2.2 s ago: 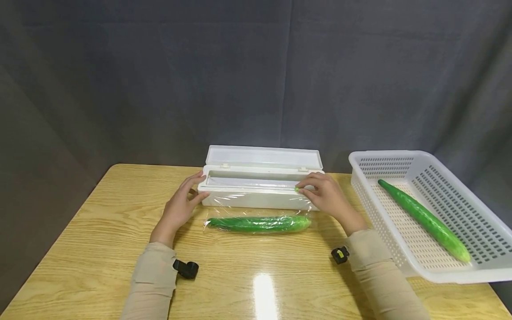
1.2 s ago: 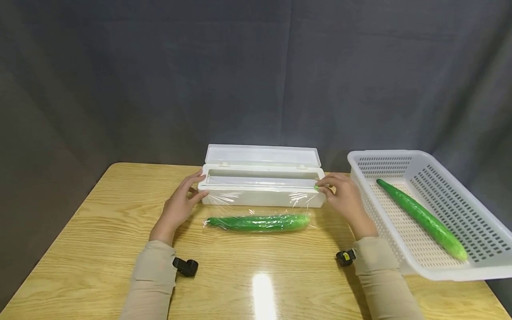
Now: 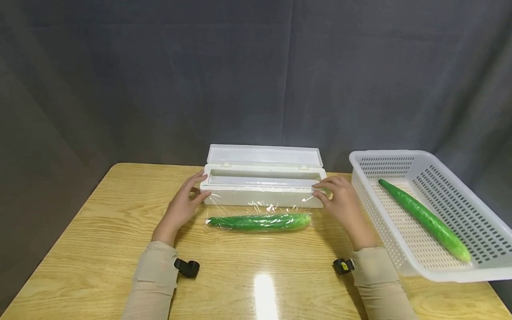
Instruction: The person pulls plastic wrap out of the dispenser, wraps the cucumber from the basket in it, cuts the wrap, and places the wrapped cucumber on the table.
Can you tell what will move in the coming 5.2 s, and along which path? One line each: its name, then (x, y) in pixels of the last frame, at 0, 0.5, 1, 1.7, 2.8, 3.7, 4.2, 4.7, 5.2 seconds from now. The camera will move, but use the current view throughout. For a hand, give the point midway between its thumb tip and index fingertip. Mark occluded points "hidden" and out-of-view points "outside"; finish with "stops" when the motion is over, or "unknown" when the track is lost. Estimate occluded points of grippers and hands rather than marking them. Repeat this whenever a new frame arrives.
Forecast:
left hand: (213, 182) (213, 181) (214, 191) (212, 204) (207, 230) (210, 222) (220, 214) (224, 219) (224, 221)
right hand: (312, 189) (310, 189) (312, 193) (316, 202) (314, 227) (312, 219) (299, 215) stops

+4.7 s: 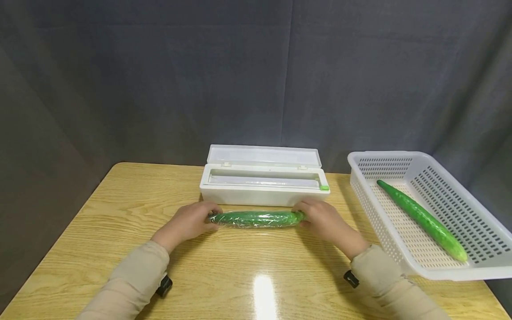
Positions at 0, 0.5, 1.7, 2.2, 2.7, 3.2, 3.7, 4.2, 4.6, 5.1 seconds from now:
plastic-wrapped green cucumber: (258, 219) (259, 223) (260, 222) (261, 220) (256, 219) (238, 218) (219, 217) (199, 216) (181, 214) (165, 215)
left hand: (224, 218) (224, 220) (225, 220) (224, 219) (221, 215) (205, 215) (186, 214) (166, 210) (146, 206) (130, 208)
right hand: (297, 215) (298, 217) (300, 219) (300, 218) (298, 215) (287, 217) (268, 215) (249, 214) (233, 212) (218, 214)

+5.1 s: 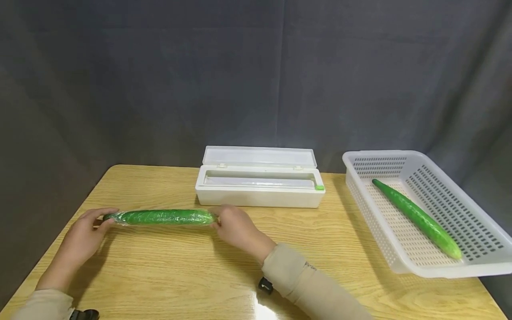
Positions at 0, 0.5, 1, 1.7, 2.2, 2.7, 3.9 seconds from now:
plastic-wrapped green cucumber: (161, 217) (143, 217) (130, 222) (129, 223) (134, 220) (136, 212) (133, 213)
left hand: (126, 210) (107, 214) (91, 223) (91, 223) (108, 218) (143, 208) (188, 198)
right hand: (214, 215) (195, 214) (186, 216) (185, 216) (191, 214) (200, 209) (256, 204)

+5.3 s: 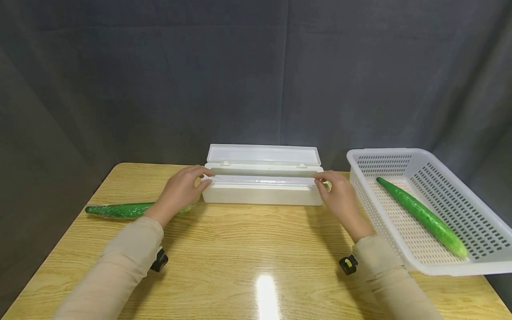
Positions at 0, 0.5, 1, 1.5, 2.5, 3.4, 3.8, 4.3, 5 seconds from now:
clear plastic wrap sheet: (264, 180) (264, 180) (264, 180) (264, 180) (264, 177) (264, 172) (264, 171) (265, 169) (264, 167)
left hand: (216, 178) (218, 175) (220, 175) (221, 175) (218, 171) (219, 164) (218, 162) (217, 160) (215, 154)
right hand: (313, 178) (315, 176) (312, 180) (311, 180) (312, 172) (311, 163) (313, 161) (314, 157) (314, 151)

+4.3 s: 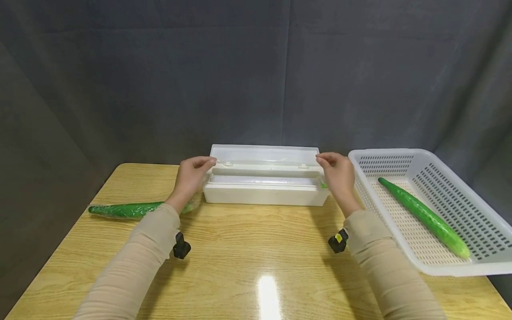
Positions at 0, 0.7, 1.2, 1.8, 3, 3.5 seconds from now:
clear plastic wrap sheet: (266, 170) (266, 167) (266, 164) (266, 161) (266, 153) (267, 150)
left hand: (219, 160) (217, 154) (216, 150) (216, 142) (213, 128) (212, 121)
right hand: (316, 157) (316, 152) (316, 147) (317, 140) (320, 126) (322, 119)

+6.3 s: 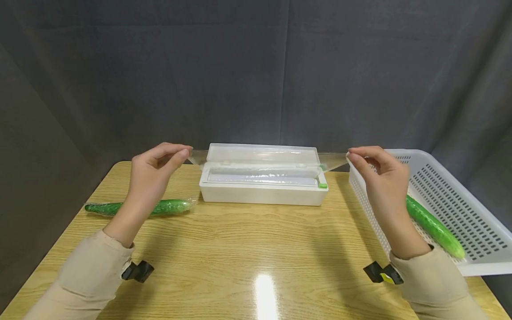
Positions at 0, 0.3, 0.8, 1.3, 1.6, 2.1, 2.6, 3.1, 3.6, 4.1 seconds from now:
clear plastic wrap sheet: (266, 166) (266, 177) (264, 195) (265, 209) (265, 214) (264, 221) (262, 225) (262, 227) stops
left hand: (195, 151) (194, 172) (193, 205) (198, 230) (200, 241) (203, 249) (204, 256) (207, 263) (206, 266) (207, 267)
right hand: (345, 153) (348, 176) (348, 213) (340, 238) (335, 246) (327, 257) (322, 265) (319, 266) (316, 270) (314, 273)

